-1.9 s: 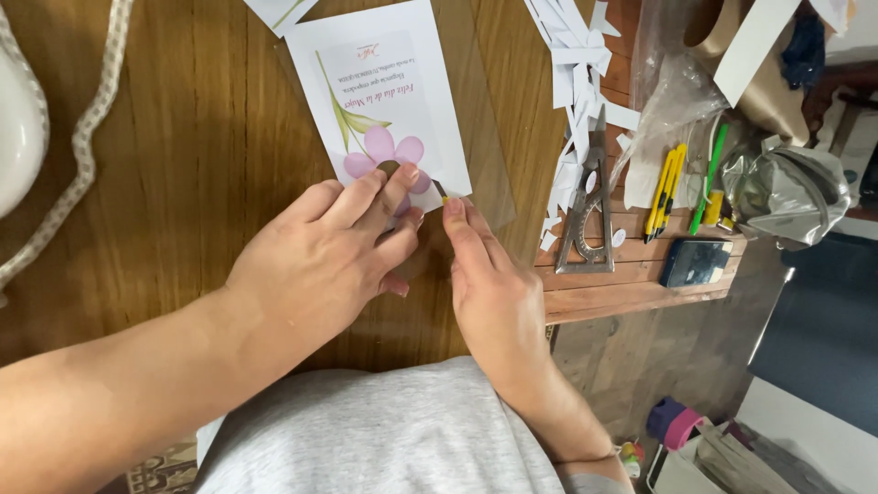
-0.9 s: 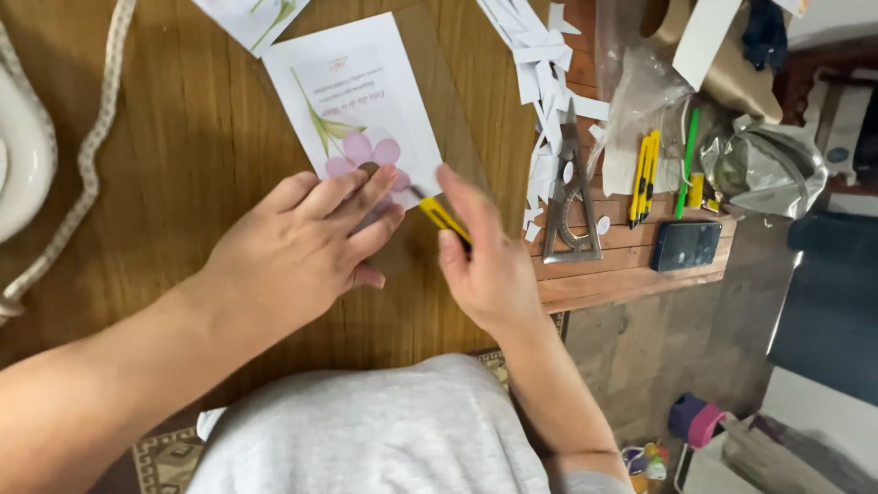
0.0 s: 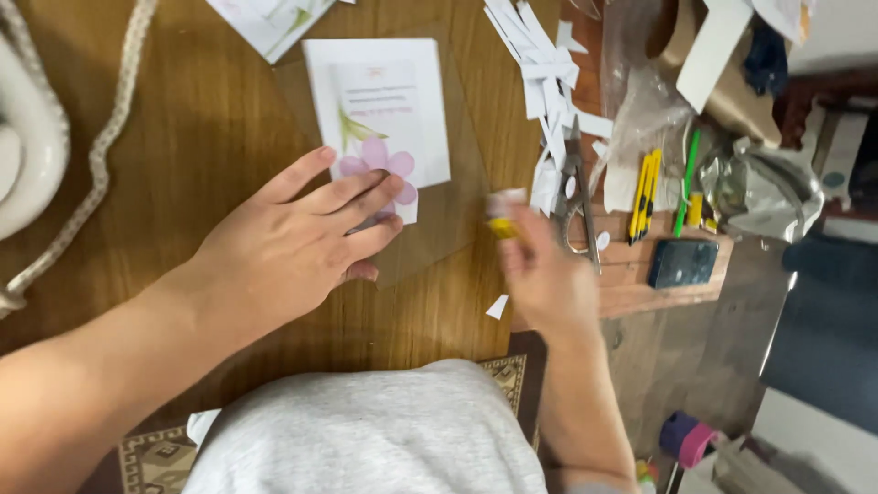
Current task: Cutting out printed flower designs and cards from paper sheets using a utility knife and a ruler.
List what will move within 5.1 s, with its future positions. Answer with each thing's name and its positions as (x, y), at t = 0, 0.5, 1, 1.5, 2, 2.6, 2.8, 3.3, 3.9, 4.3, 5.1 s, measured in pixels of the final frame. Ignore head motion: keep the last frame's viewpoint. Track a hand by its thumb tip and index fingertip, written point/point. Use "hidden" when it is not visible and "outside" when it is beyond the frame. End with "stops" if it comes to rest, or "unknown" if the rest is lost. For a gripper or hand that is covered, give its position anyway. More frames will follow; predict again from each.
white card with pink flower: (377, 126) (389, 128) (396, 129) (397, 128) (396, 130) (396, 132) (395, 131) (395, 132) (340, 120) (334, 123) (333, 126)
yellow utility knife: (502, 226) (436, 222) (414, 222) (413, 222) (412, 221) (411, 224) (415, 224) (425, 225) (492, 220) (425, 208) (418, 209)
left hand: (374, 271)/(392, 216) (336, 255)/(377, 228) (334, 268)/(379, 220) (336, 265)/(378, 220) (343, 268)/(376, 219) (341, 270)/(375, 220) (341, 264)/(375, 222) (337, 259)/(372, 223) (389, 277)/(398, 207) (366, 279)/(383, 203) (369, 279)/(382, 196)
right hand: (513, 246)/(515, 207) (453, 242)/(441, 211) (441, 247)/(420, 221) (444, 248)/(419, 223) (443, 252)/(416, 224) (448, 249)/(415, 224) (455, 247)/(419, 227) (467, 224)/(430, 225) (493, 242)/(494, 208) (451, 238)/(432, 206) (448, 239)/(427, 211)

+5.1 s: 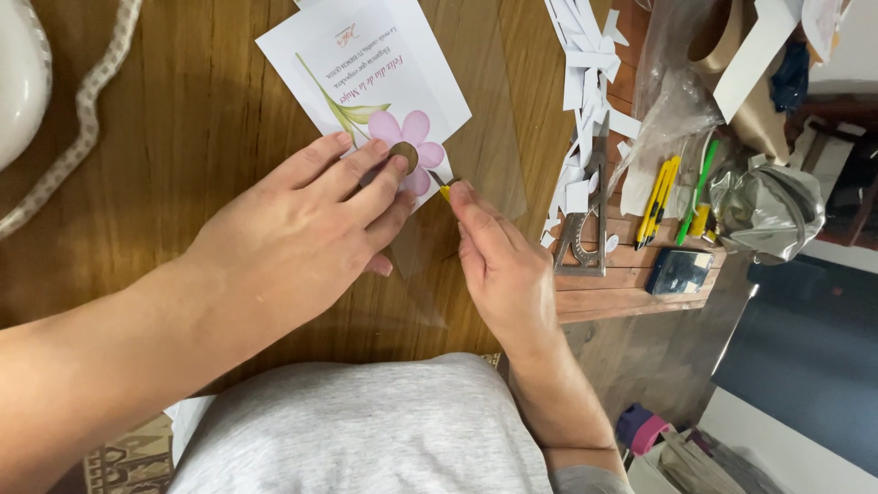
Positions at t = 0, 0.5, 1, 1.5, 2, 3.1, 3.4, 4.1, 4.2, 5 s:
yellow utility knife: (446, 192) (444, 191) (444, 191) (444, 191) (445, 189) (441, 200) (442, 204) (446, 205) (445, 207) (453, 231)
left hand: (388, 264)/(414, 175) (385, 262)/(412, 176) (383, 263)/(411, 174) (385, 263)/(410, 177) (384, 260)/(408, 176) (361, 246)/(411, 187) (375, 262)/(414, 196) (375, 239)/(418, 186) (373, 238)/(414, 192) (401, 250)/(410, 188)
right hand: (474, 228)/(456, 195) (472, 228)/(455, 196) (470, 227)/(454, 195) (471, 229)/(455, 196) (474, 230)/(453, 195) (464, 255)/(451, 204) (460, 263)/(451, 209) (462, 258)/(455, 212) (458, 260)/(453, 213) (460, 246)/(466, 198)

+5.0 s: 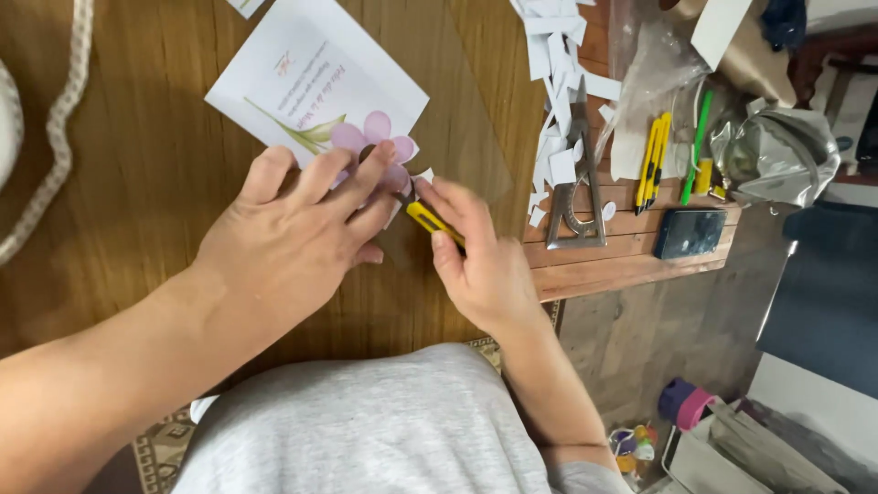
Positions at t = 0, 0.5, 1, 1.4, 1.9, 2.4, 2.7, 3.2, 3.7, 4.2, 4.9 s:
white card with pink flower: (321, 103) (351, 101) (355, 99) (355, 98) (355, 100) (357, 102) (358, 108) (323, 110) (321, 118) stops
yellow utility knife: (429, 220) (519, 196) (424, 200) (416, 201) (412, 201) (417, 206) (428, 211) (530, 197) (443, 187) (430, 180) (428, 177)
small white paper scrap: (424, 177) (507, 143) (504, 66) stops
left hand: (380, 244)/(378, 183) (358, 240)/(372, 194) (348, 271)/(384, 206) (350, 275)/(385, 202) (354, 274)/(386, 199) (353, 270)/(384, 199) (349, 271)/(377, 208) (402, 281)/(413, 188) (399, 260)/(393, 175) (397, 264)/(397, 173) (393, 257)/(395, 172)
right hand: (437, 233)/(439, 185) (515, 213)/(529, 178) (448, 230)/(437, 198) (442, 233)/(426, 199) (442, 239)/(419, 202) (448, 242)/(423, 211) (473, 234)/(435, 215) (529, 220)/(534, 179) (460, 213)/(447, 179) (453, 211)/(436, 179) (457, 214)/(437, 180)

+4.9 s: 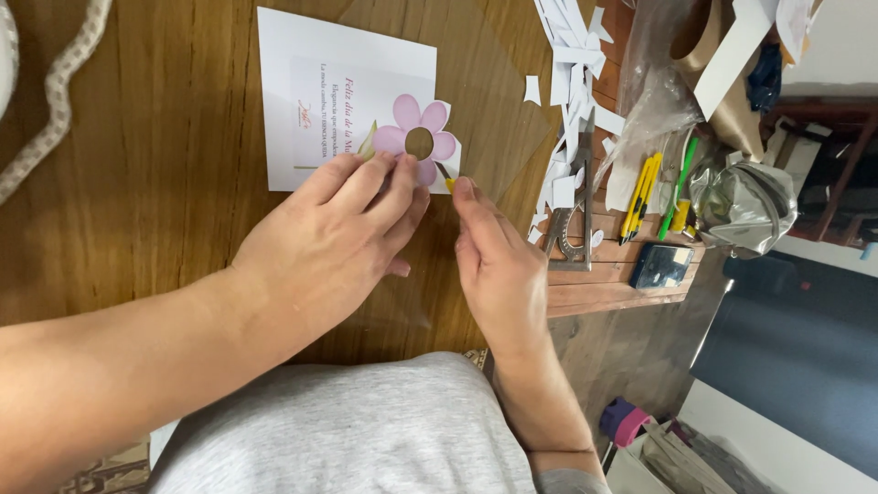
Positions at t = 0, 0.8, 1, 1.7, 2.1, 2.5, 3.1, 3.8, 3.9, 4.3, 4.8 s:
yellow utility knife: (450, 184) (449, 191) (449, 200) (466, 210) (567, 204) (513, 201) (454, 183) (453, 186) (453, 184) (455, 191) (555, 200)
left hand: (405, 261)/(423, 175) (406, 264)/(426, 178) (401, 267)/(430, 176) (404, 259)/(428, 177) (427, 269)/(454, 164) (404, 256)/(424, 172) (387, 251)/(421, 166) (387, 253)/(419, 169) (387, 253)/(418, 169) (391, 247)/(413, 165) (408, 254)/(423, 164)
right hand: (473, 224)/(460, 188) (469, 243)/(458, 197) (460, 258)/(459, 206) (474, 229)/(479, 178) (566, 223)/(579, 186) (514, 219)/(516, 189) (475, 213)/(466, 183) (475, 214)/(463, 185) (478, 216)/(462, 187) (486, 218)/(466, 190) (566, 226)/(570, 202)

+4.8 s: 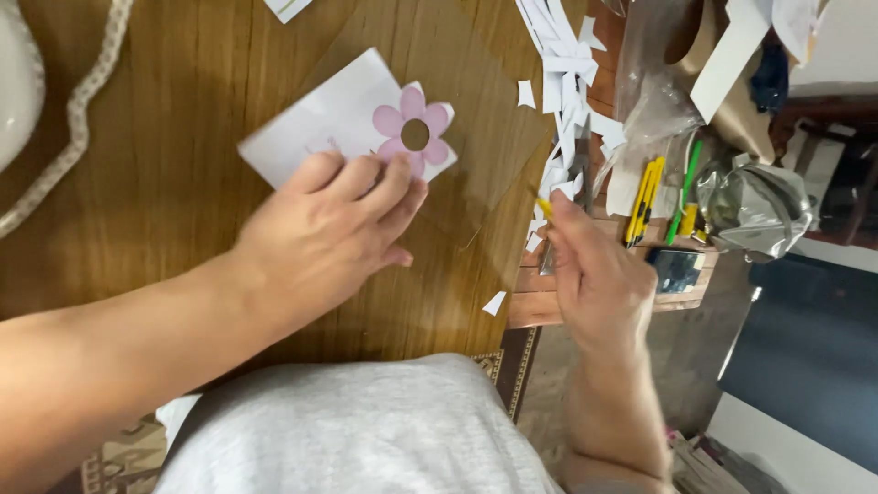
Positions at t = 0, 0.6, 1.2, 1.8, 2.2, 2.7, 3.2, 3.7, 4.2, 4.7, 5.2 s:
white card with pink flower: (350, 134) (391, 154) (391, 153) (391, 153) (391, 152) (390, 153) (389, 154) (390, 154) (394, 151) (391, 140) (392, 137)
yellow utility knife: (545, 207) (472, 194) (460, 174) (458, 172) (457, 172) (459, 180) (507, 207) (483, 196) (556, 196) (464, 193) (458, 191)
left hand: (405, 261)/(416, 175) (405, 258)/(429, 176) (398, 259)/(427, 176) (401, 261)/(427, 176) (398, 263)/(427, 175) (405, 260)/(426, 176) (405, 263)/(429, 177) (405, 251)/(432, 171) (404, 254)/(431, 181) (404, 255)/(403, 191) (401, 251)/(399, 192)
right hand: (557, 232)/(559, 209) (479, 222)/(480, 181) (479, 215)/(471, 170) (481, 216)/(469, 173) (481, 217)/(467, 172) (479, 235)/(467, 184) (508, 231)/(521, 185) (493, 217)/(494, 163) (551, 208)/(566, 177) (499, 211)/(475, 192) (495, 209)/(466, 188)

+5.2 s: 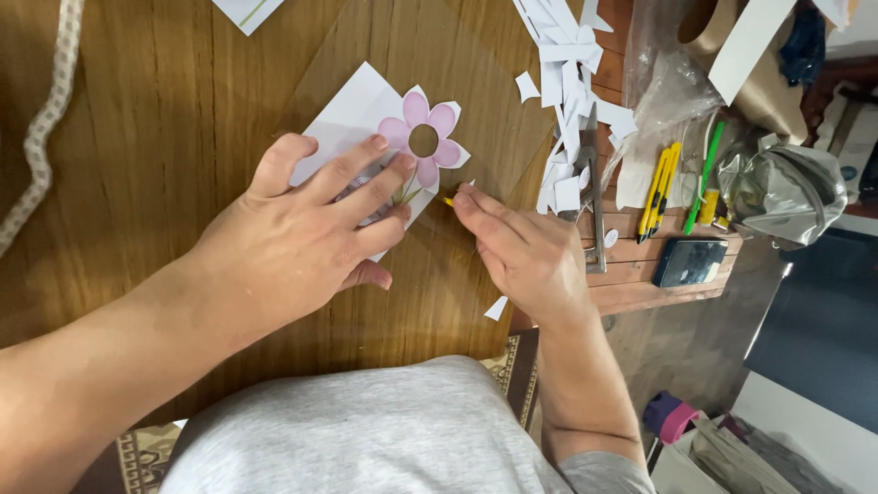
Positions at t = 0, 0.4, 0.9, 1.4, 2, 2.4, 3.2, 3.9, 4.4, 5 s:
white card with pink flower: (376, 151) (376, 155) (374, 154) (385, 170) (386, 167) (385, 166) (388, 167) (411, 192) (415, 180) (411, 178)
yellow utility knife: (450, 202) (449, 204) (486, 194) (609, 160) (470, 180) (459, 176) (455, 171) (544, 196) (671, 234) (622, 233)
metal triangle ruler: (589, 214) (589, 214) (589, 214) (589, 214) (589, 214) (589, 214) (589, 214) (589, 214) (589, 214) (651, 233)
left hand: (392, 268)/(385, 210) (392, 269)/(388, 213) (389, 278)/(392, 210) (412, 271)/(411, 185) (409, 266)/(422, 185) (409, 265)/(419, 183) (407, 266)/(423, 182) (416, 273)/(437, 189) (430, 256)/(429, 151) (428, 264)/(443, 193)
right hand: (491, 219)/(458, 200) (492, 214)/(456, 200) (544, 200)/(492, 194) (602, 172)/(611, 145) (490, 207)/(479, 175) (486, 205)/(468, 171) (487, 210)/(464, 171) (551, 214)/(572, 174) (662, 235)/(666, 228) (573, 261)/(625, 222)

